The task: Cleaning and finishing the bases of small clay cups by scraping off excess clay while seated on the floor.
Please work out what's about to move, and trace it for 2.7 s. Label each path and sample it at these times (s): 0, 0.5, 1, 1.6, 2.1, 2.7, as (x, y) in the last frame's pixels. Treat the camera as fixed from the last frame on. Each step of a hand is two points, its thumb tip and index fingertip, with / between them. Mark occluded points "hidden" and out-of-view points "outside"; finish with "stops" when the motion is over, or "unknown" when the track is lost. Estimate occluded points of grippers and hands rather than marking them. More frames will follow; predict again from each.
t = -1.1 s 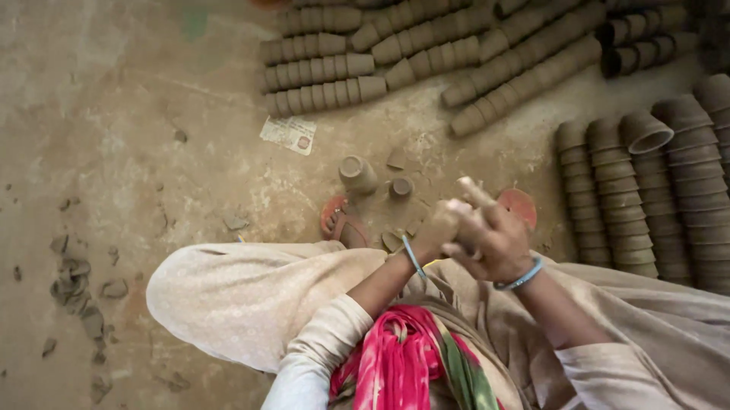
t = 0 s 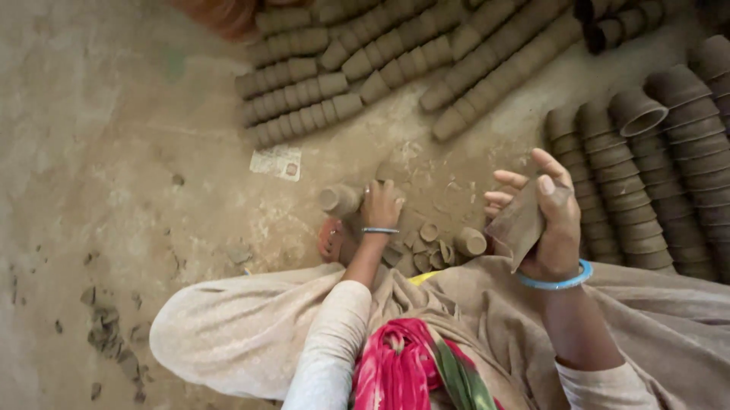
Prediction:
piece of sandpaper: (519, 224) (513, 216) (509, 212) (490, 221) (500, 211) (546, 228)
short stack of nested clay cups: (462, 113) (462, 113) (462, 113) (495, 97) (475, 141) (446, 158)
small clay cup: (374, 205) hidden hidden (394, 198) stops
left hand: (402, 200)/(391, 181) (455, 148)/(438, 114) (440, 147)/(430, 124) (471, 121)/(492, 83) (471, 165)/(478, 116) (453, 184)/(441, 187)
right hand: (548, 181)/(540, 153) (533, 184)/(521, 154) (522, 180)/(512, 152) (495, 193)/(486, 170) (509, 186)/(497, 159) (574, 199)/(557, 152)

